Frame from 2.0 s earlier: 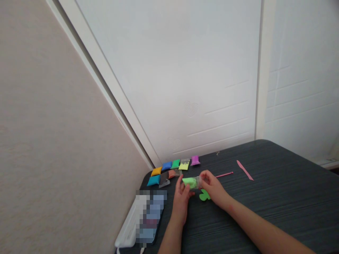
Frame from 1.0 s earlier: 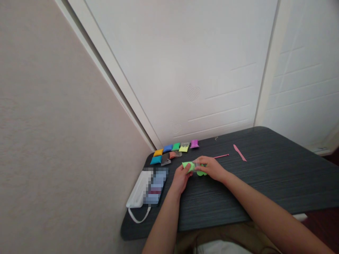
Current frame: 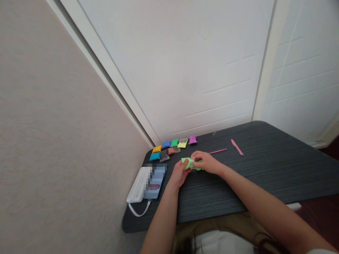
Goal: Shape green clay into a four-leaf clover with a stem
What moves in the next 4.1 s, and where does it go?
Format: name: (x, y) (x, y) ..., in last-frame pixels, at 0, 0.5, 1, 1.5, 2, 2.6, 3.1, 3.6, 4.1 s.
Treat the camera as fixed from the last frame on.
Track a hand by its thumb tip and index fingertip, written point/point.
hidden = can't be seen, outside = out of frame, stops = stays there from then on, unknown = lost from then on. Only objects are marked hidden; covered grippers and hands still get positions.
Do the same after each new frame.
green clay stem piece: hidden hidden hidden hidden hidden (201, 154) (205, 151) (201, 163) (230, 138)
left hand: (188, 160)/(190, 160) (186, 159)/(188, 159) (186, 159)/(188, 159) (187, 160)/(190, 162) (187, 160)/(190, 163) (185, 160)/(187, 162) (187, 160)/(188, 160) (188, 161)/(189, 161) (181, 157)/(183, 158)
right hand: (193, 164)/(193, 164) (194, 163)/(191, 158) (194, 165)/(190, 161) (193, 166)/(191, 165) (192, 167)/(191, 167) (203, 149)/(206, 154) (202, 152)/(200, 147) (196, 166)/(195, 165) (229, 133)/(230, 129)

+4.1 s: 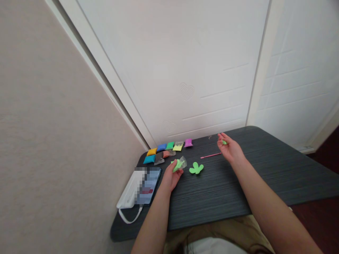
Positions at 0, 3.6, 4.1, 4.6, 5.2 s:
light green clay packet: (179, 164) (180, 157) stops
green clay stem piece: (225, 143) hidden (204, 192) (196, 192) hidden
left hand: (176, 161)/(178, 162) (185, 175)/(196, 156) (186, 177)/(197, 156) (178, 171)/(190, 155) (164, 154)/(166, 148)
right hand: (223, 137)/(225, 134) (208, 193)/(203, 156) (218, 185)/(209, 153) (198, 195)/(195, 162) (210, 172)/(201, 164)

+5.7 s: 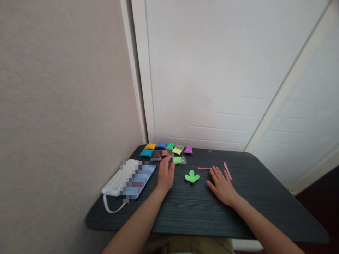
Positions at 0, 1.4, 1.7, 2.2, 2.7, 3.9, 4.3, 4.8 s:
green clay stem piece: hidden hidden hidden (219, 187) hidden hidden hidden (212, 186)
right hand: (207, 184)/(209, 170) (210, 172)/(205, 165) (209, 174)/(203, 167) (210, 171)/(206, 164) (204, 174)/(203, 164) (200, 177)/(200, 165) (202, 174)/(203, 162) (205, 169)/(208, 159)

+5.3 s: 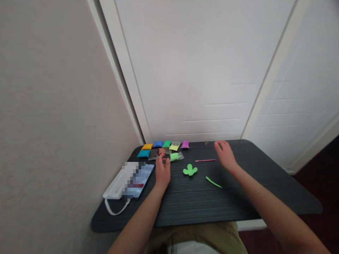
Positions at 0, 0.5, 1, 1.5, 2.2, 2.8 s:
pink plastic clay knife: (225, 160) (225, 159) (226, 173) (216, 183) (214, 179) (233, 178)
left hand: (169, 161)/(166, 154) (211, 184)/(213, 184) (212, 183)/(212, 184) (211, 182)/(213, 182) (211, 183)/(213, 184) (210, 181)/(215, 178)
right hand: (216, 147)/(215, 144) (226, 160)/(228, 161) (230, 177)/(226, 172) (221, 189)/(214, 183) (218, 187)/(213, 182) (239, 181)/(237, 179)

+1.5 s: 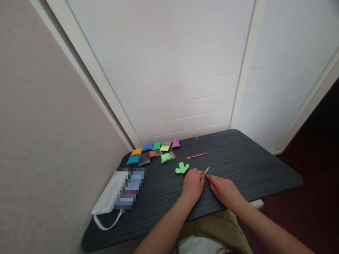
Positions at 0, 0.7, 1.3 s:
pink plastic clay knife: (207, 176) (205, 173) (224, 168)
right hand: (212, 182)/(206, 177) (210, 180)/(205, 176) (229, 170)/(227, 168)

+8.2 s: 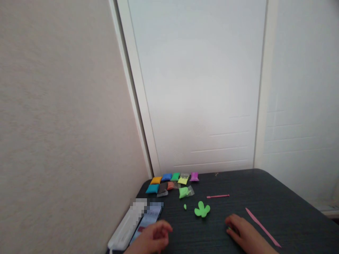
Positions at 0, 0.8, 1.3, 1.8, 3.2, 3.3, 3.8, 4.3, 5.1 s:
green clay four-leaf clover: (202, 210) (202, 210) (202, 210) (202, 210) (189, 196) stops
left hand: (169, 242)/(171, 232) (190, 201)/(192, 198) (189, 201)/(191, 198) (190, 202)/(192, 200) (189, 196)/(186, 193) stops
right hand: (229, 228)/(227, 228) (215, 224)/(214, 224) (212, 217)/(213, 217) (209, 226)/(210, 227) (209, 214)/(209, 214) (210, 210)/(210, 211) (204, 216)/(205, 217) (202, 218)/(203, 220) (209, 189)/(208, 191)

